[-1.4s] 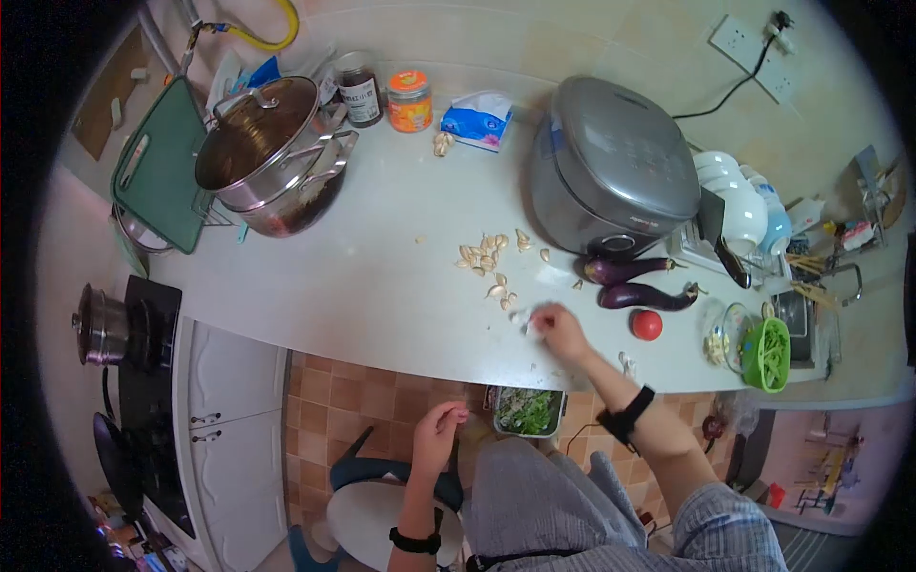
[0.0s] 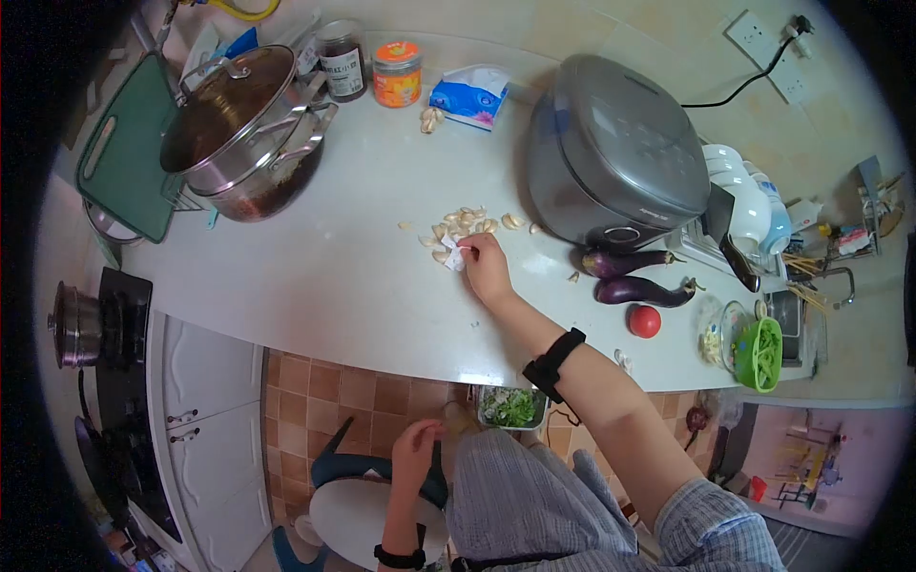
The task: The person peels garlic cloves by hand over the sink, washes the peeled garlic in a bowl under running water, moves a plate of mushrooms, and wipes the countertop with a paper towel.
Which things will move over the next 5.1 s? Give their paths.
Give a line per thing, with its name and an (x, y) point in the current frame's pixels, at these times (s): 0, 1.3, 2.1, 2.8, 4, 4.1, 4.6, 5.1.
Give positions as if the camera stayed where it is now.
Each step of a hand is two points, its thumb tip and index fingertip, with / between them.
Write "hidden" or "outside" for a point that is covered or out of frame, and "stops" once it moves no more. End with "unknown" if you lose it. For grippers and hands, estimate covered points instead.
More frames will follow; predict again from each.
crumpled white paper towel: (452, 255) (486, 217) (393, 218) (509, 347) (575, 336) (532, 315) (532, 363) (537, 393)
pile of garlic cloves: (461, 230) (432, 244) stops
left hand: (433, 429)/(439, 423) (423, 438)/(429, 432) (406, 437)/(411, 428) (435, 433)/(453, 426) (479, 430)/(487, 425) (475, 436)/(483, 429) (441, 444)/(449, 437) (450, 443)/(457, 436)
right hand: (467, 249)/(465, 244) (487, 221)/(489, 217) (408, 232)/(401, 226) (524, 358)/(517, 354) (589, 349)/(584, 342) (548, 323)/(542, 318) (554, 373)/(546, 374) (554, 382)/(546, 379)

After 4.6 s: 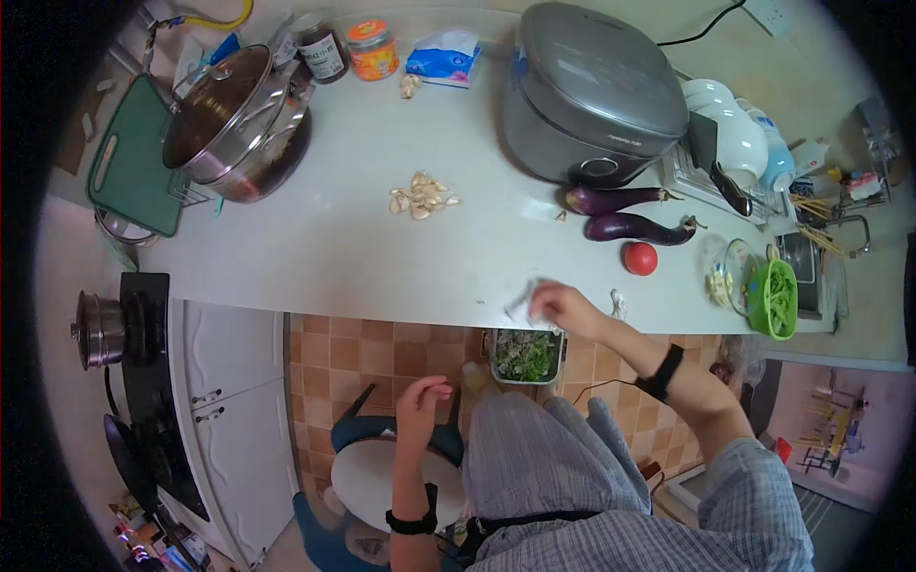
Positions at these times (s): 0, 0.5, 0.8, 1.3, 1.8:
crumpled white paper towel: (521, 302) (527, 332) (539, 294) (579, 321) (610, 306)
left hand: (434, 387)/(442, 380) (442, 385)/(448, 378) (461, 378)/(468, 372) (495, 368)/(501, 369) (507, 374)/(511, 372)
right hand: (544, 312)/(535, 313) (544, 320)/(535, 317) (559, 297)/(549, 289) (599, 328)/(594, 318) (618, 321)/(622, 303)

